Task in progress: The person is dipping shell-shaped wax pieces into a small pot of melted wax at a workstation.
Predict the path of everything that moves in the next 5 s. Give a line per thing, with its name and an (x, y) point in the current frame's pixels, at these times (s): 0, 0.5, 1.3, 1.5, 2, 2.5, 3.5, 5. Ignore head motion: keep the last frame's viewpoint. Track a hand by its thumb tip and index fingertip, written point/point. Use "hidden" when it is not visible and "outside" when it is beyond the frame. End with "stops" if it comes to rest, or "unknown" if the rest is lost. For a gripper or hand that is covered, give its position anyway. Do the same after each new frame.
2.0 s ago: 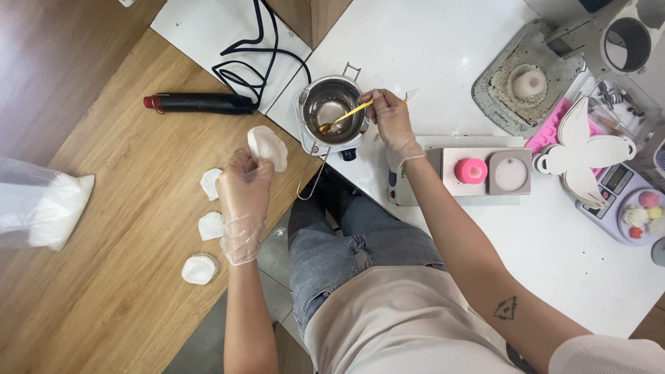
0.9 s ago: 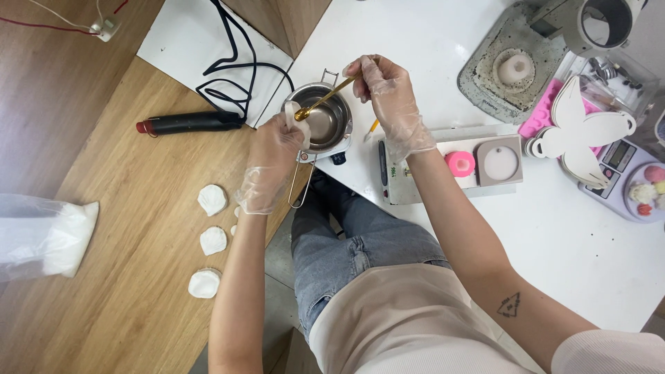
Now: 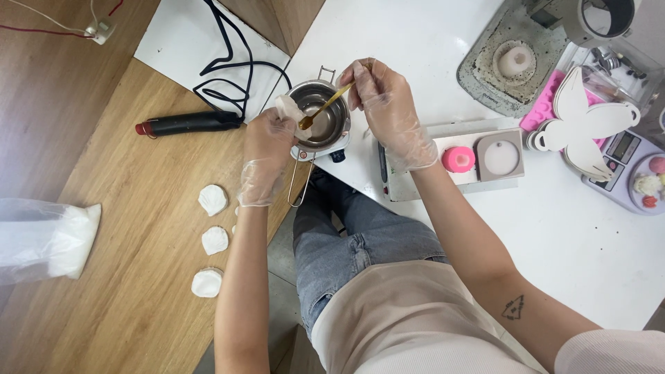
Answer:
long gold spoon: (330, 101) (346, 95) (340, 90) (332, 91) (330, 91) (341, 97) (343, 95) (336, 119)
right hand: (356, 67)/(344, 82) (364, 82)/(354, 90) (374, 59)/(357, 76) (361, 57)/(346, 77) (356, 56)/(343, 74) (359, 71)/(348, 87) (376, 67)/(361, 80) (355, 92)/(344, 104)

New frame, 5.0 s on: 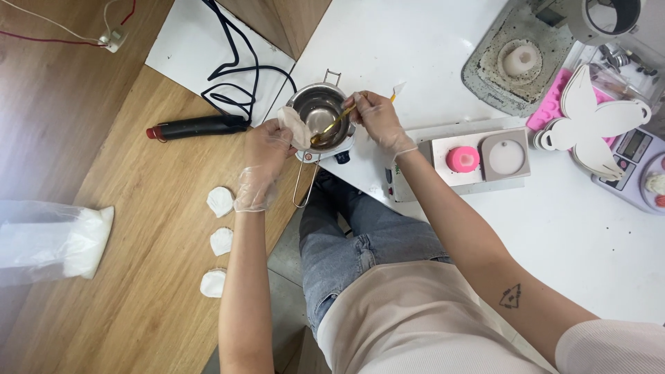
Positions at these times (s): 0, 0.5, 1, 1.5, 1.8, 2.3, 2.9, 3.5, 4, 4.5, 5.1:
long gold spoon: (337, 122) (333, 95) (330, 101) (340, 103) (332, 118) (335, 96) (333, 101) (333, 120) (339, 94) (337, 93) (326, 98)
left hand: (290, 129)/(294, 124) (292, 128)/(296, 123) (287, 126)/(294, 123) (284, 126)/(288, 118) (283, 127)/(285, 119) (287, 125)/(293, 122) (282, 122)/(282, 117) (276, 126)/(277, 112) (283, 127)/(285, 118) (286, 127)/(289, 118) (290, 125)/(294, 119)
right hand: (356, 94)/(345, 106) (362, 64)/(348, 82) (351, 72)/(339, 88) (353, 89)/(344, 97) (360, 89)/(348, 102) (362, 67)/(348, 85) (357, 75)/(346, 90) (351, 96)/(339, 107) (371, 65)/(354, 82) (362, 62)/(349, 78) (352, 72)/(339, 85)

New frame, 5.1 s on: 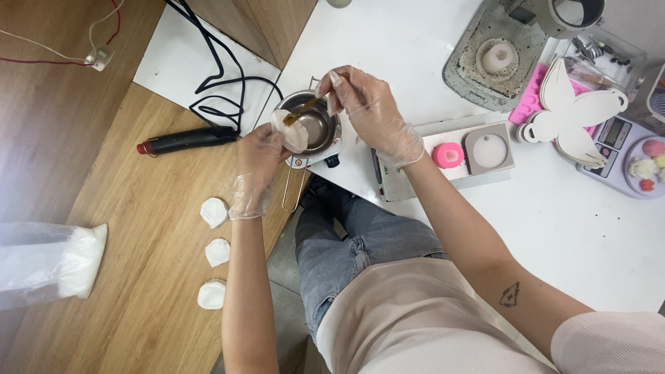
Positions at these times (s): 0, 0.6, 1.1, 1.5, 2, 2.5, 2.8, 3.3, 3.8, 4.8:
white shell-shaped wax piece: (290, 131) (281, 118) (287, 131) (293, 133) (296, 129) (296, 130) (291, 134) (290, 133) (299, 135) (291, 137)
long gold spoon: (311, 104) (326, 126) (334, 102) (321, 97) (316, 97) (321, 93) (330, 121) (338, 102) (315, 98) (331, 119)
right hand: (335, 78)/(323, 90) (344, 101)/(335, 111) (363, 74)/(349, 89) (348, 67)/(334, 83) (336, 73)/(324, 85) (336, 69)/(328, 80) (340, 99)/(334, 111) (371, 75)/(357, 89) (339, 67)/(328, 83) (347, 94)/(339, 106)

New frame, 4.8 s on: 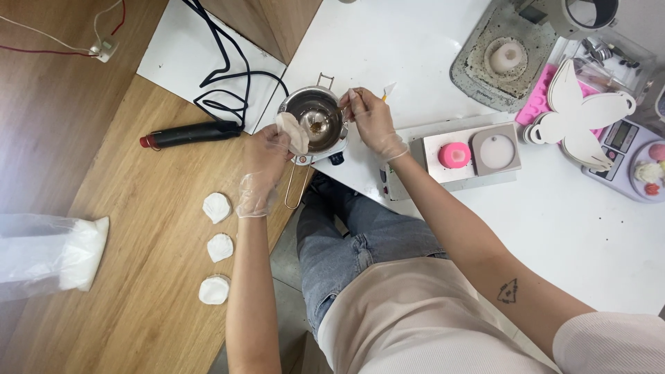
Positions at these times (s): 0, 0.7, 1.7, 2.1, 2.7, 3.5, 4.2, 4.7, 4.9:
white shell-shaped wax piece: (293, 133) (299, 134) (294, 128) (289, 126) (299, 133) (287, 111) (290, 121) (287, 119) (286, 117)
long gold spoon: (334, 116) (328, 95) (335, 98) (335, 110) (317, 98) (330, 117) (324, 90) (329, 83) (338, 92)
left hand: (286, 135)/(288, 129) (288, 134)/(290, 130) (291, 133)/(288, 125) (290, 133)/(283, 118) (283, 130)/(289, 129) (287, 124)/(274, 100) (276, 128)/(272, 119) (274, 126)/(274, 117) (287, 129)/(273, 108)
right hand: (350, 91)/(342, 104) (356, 67)/(343, 84) (351, 85)/(342, 94) (364, 86)/(350, 101) (346, 78)/(333, 86) (347, 93)/(338, 104) (350, 71)/(337, 77) (357, 71)/(345, 75) (356, 75)/(347, 84)

